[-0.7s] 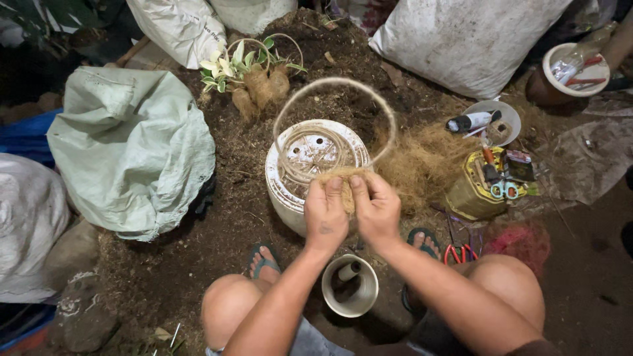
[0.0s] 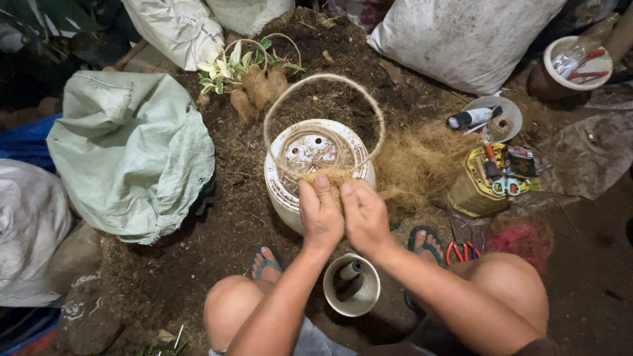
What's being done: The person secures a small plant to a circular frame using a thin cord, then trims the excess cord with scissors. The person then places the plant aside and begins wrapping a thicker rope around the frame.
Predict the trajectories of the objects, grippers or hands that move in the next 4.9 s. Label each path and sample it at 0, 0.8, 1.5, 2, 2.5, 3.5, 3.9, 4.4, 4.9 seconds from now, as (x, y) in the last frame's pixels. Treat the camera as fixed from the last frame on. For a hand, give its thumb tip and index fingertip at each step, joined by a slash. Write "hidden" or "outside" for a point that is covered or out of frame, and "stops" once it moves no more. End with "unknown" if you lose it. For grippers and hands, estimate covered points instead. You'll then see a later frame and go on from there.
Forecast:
twine-wrapped hoop with coconut fiber wad: (332, 178) (334, 179) (329, 176) (326, 179) (345, 200) (343, 207) (348, 207) (328, 184) (346, 195)
left hand: (323, 178)/(324, 180) (323, 181)/(330, 174) (318, 179)/(328, 179) (333, 178)/(335, 181) (353, 209)/(343, 185) (351, 225)/(344, 193) (350, 217)/(349, 197) (328, 179)/(330, 176) (345, 191)/(347, 188)
right hand: (344, 185)/(342, 192) (352, 180)/(346, 172) (336, 194)/(337, 190) (338, 194)/(336, 186) (351, 195)/(344, 186) (346, 212)/(344, 207) (347, 208)/(345, 206) (385, 177)/(386, 176) (441, 136)/(410, 140)

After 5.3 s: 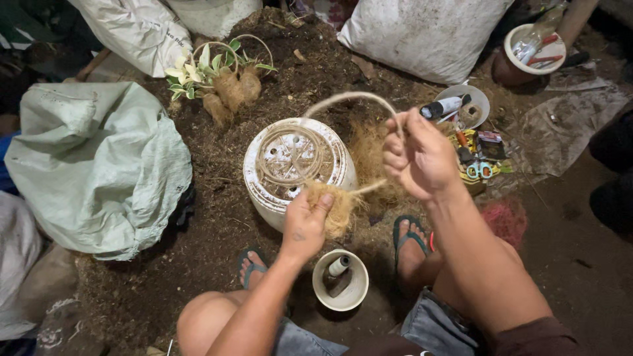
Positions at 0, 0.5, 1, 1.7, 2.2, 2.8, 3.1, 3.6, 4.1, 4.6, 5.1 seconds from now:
twine-wrapped hoop with coconut fiber wad: (330, 200) (332, 199) (332, 200) (238, 193) (240, 189) (263, 188) (275, 187) (288, 181) (273, 176) (296, 176) (336, 271)
thin cord: hidden hidden hidden hidden hidden (355, 176) (326, 164) (326, 149) (350, 152) (380, 194) hidden
left hand: (330, 196)/(333, 194) (332, 192)/(335, 190) (335, 195)/(337, 191) (235, 187)/(236, 187) (237, 185)/(239, 182) (254, 178)/(265, 166) (266, 179)/(285, 159) (286, 178)/(293, 169) (269, 172)/(268, 164) (276, 191)/(287, 183) (313, 277)/(319, 271)
right hand: (413, 114)/(390, 129) (401, 125)/(381, 142) (411, 116)/(407, 141) (385, 184)/(385, 193) (355, 228)/(356, 235) (370, 162)/(369, 170) (335, 152)/(334, 162) (344, 128)/(343, 130) (384, 147)/(391, 147) (433, 217)/(413, 201) (442, 153)/(423, 149)

